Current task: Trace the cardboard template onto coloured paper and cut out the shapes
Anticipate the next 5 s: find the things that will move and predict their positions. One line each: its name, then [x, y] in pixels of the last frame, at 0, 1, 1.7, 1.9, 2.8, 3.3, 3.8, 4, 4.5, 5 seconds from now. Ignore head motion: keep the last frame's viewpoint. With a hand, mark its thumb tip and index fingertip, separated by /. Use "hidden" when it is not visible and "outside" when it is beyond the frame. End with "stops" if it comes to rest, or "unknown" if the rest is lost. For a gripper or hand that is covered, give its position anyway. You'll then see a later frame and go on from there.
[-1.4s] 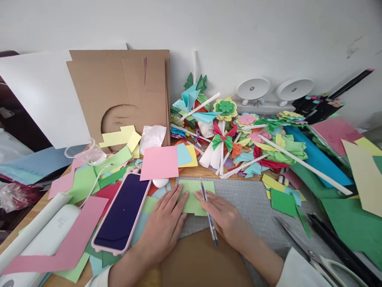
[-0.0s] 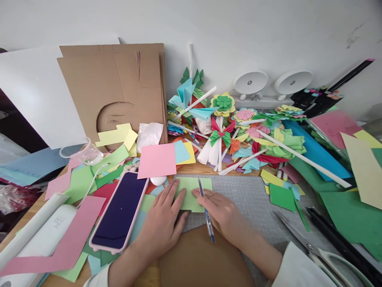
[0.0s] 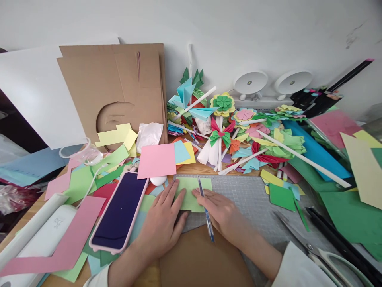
blue ballpoint pen: [206, 210] [246, 182] [230, 166] [227, 166] [225, 167] [225, 168] [236, 187] [253, 226] [224, 226] outside
notched light green paper: [192, 195] [191, 198] [191, 198] [191, 198] [191, 198] [191, 198] [191, 198] [191, 198] [187, 199] [169, 218]
small brown cardboard template: [203, 260] [203, 260] [203, 260] [203, 260] [203, 260] [203, 260] [203, 260] [203, 260] [203, 260] [200, 269]
left hand: [184, 211]/[187, 191] [183, 213]/[186, 192] [183, 211]/[187, 192] [184, 212]/[187, 192] [184, 212]/[187, 192] [183, 211]/[186, 192] [175, 207]/[184, 202] [169, 206]/[180, 205] [171, 198]/[171, 189] [169, 228]/[167, 197]
right hand: [209, 204]/[194, 200] [245, 174]/[233, 169] [201, 168]/[213, 173] [205, 171]/[214, 175] [205, 172]/[213, 175] [205, 172]/[214, 176] [209, 170]/[208, 171] [220, 197]/[214, 193] [207, 206]/[201, 196] outside

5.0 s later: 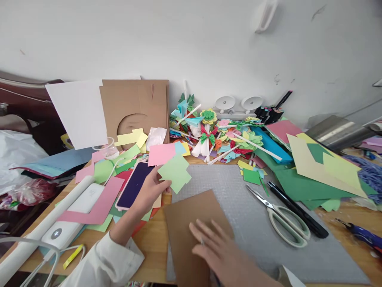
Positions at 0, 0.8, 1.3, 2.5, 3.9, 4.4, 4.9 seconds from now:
blue ballpoint pen: [210, 267] [235, 236] [240, 261] [229, 277] [226, 276] [225, 274] [224, 269]
notched light green paper: [175, 172] [165, 204] [194, 239] [192, 244] stops
small brown cardboard template: [196, 231] [209, 187] stops
left hand: [174, 181]/[172, 168] [164, 219]/[160, 216] [167, 226]/[169, 225] [178, 249]/[175, 224] [178, 253]/[185, 242] [179, 261]/[185, 241] [179, 264]/[186, 241]
right hand: [201, 266]/[196, 254] [209, 221]/[205, 202] [209, 231]/[209, 229] [206, 239]/[205, 238] [206, 238]/[203, 237] [205, 237]/[203, 236] [206, 237]/[203, 233]

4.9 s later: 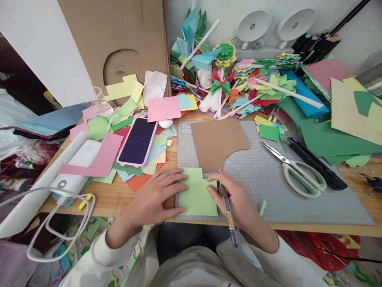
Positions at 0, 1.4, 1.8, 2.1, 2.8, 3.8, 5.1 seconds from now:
blue ballpoint pen: [229, 212] [266, 242] [265, 243] [265, 242] [239, 224] [246, 166] [320, 157]
notched light green paper: [197, 193] [197, 193] [197, 193] [197, 193] [196, 190] [176, 162] [204, 148]
small brown cardboard template: [217, 143] [217, 143] [217, 143] [217, 143] [217, 143] [210, 135] [309, 106]
left hand: [184, 208]/[191, 190] [183, 208]/[189, 192] [183, 207]/[189, 192] [183, 208]/[189, 192] [185, 183]/[183, 161] [178, 140]/[180, 133] [209, 133]/[216, 132]
right hand: [211, 188]/[209, 184] [219, 210]/[236, 231] [219, 209]/[237, 232] [218, 209]/[237, 229] [213, 201]/[204, 200] [233, 144]/[222, 141] [313, 130]/[330, 103]

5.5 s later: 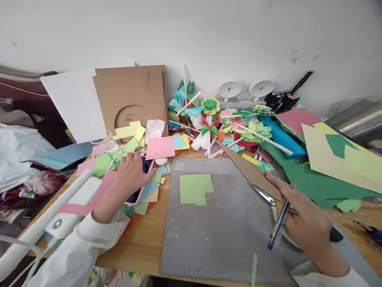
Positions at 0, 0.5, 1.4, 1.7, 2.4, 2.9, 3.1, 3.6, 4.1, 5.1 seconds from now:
blue ballpoint pen: [281, 218] [273, 229] [279, 229] [292, 227] [294, 216] [289, 213] [283, 225] [254, 246] [238, 190] [229, 194]
small brown cardboard template: [251, 171] [234, 186] [235, 187] [248, 186] [259, 175] [254, 179] [240, 194] [209, 225] [213, 226] [215, 227]
left hand: [154, 167]/[142, 155] [155, 164]/[140, 155] [153, 165]/[139, 152] [153, 165]/[138, 153] [196, 198]/[200, 182] [194, 196]/[199, 179] [187, 194]/[191, 171] [193, 234]/[211, 229] [190, 250]/[210, 235] [195, 243]/[209, 238]
right hand: [277, 190]/[272, 177] [268, 202]/[257, 190] [277, 204]/[261, 191] [285, 200]/[276, 186] [291, 191]/[285, 176] [285, 190]/[279, 176] [277, 202]/[262, 188] [244, 250]/[230, 232] [222, 172]/[219, 170] [219, 178]/[214, 174]

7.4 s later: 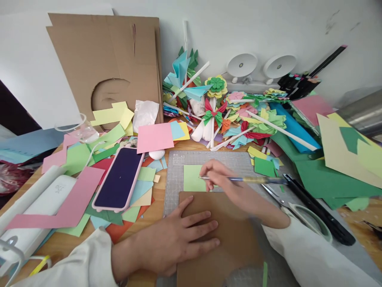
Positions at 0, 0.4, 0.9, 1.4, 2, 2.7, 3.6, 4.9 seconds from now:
blue ballpoint pen: [245, 179] [205, 175] [207, 177] [227, 176] [232, 172] [206, 176] [236, 175] [246, 224]
notched light green paper: [195, 181] [195, 181] [195, 181] [195, 181] [195, 181] [195, 181] [195, 181] [213, 204]
small brown cardboard template: [218, 235] [218, 235] [218, 235] [218, 235] [218, 235] [218, 235] [218, 235] [166, 207]
left hand: [188, 263]/[220, 243] [189, 265]/[219, 244] [188, 265]/[219, 243] [185, 262]/[220, 243] [185, 264]/[220, 244] [187, 264]/[219, 243] [184, 262]/[220, 244] [123, 213]/[148, 206]
right hand: [210, 170]/[203, 176] [182, 183]/[195, 183] [188, 183]/[197, 185] [206, 183]/[216, 185] [215, 184]/[223, 183] [188, 183]/[197, 185] [216, 184]/[225, 185] [223, 205]/[218, 202]

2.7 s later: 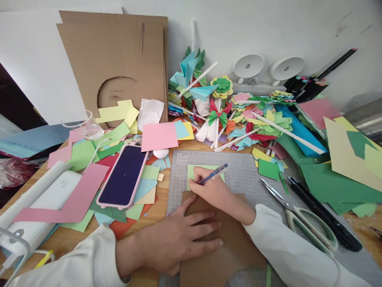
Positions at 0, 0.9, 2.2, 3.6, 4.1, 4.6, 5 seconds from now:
blue ballpoint pen: [211, 175] [242, 176] [251, 225] [256, 218] [256, 219] [257, 216] [266, 195]
notched light green paper: [192, 173] [192, 173] [213, 200] [225, 196] stops
small brown cardboard template: [221, 235] [221, 235] [171, 205] [186, 204] [189, 201] stops
left hand: [191, 263]/[224, 244] [187, 261]/[224, 244] [130, 209]/[153, 203] [223, 226]/[218, 177] [223, 222]/[218, 175] [224, 221]/[217, 174] unknown
right hand: [193, 182]/[202, 184] [220, 184]/[229, 185] [227, 205]/[222, 203] [237, 195]/[229, 198] [238, 196]/[228, 197] [236, 193]/[224, 190] [236, 181]/[233, 181]

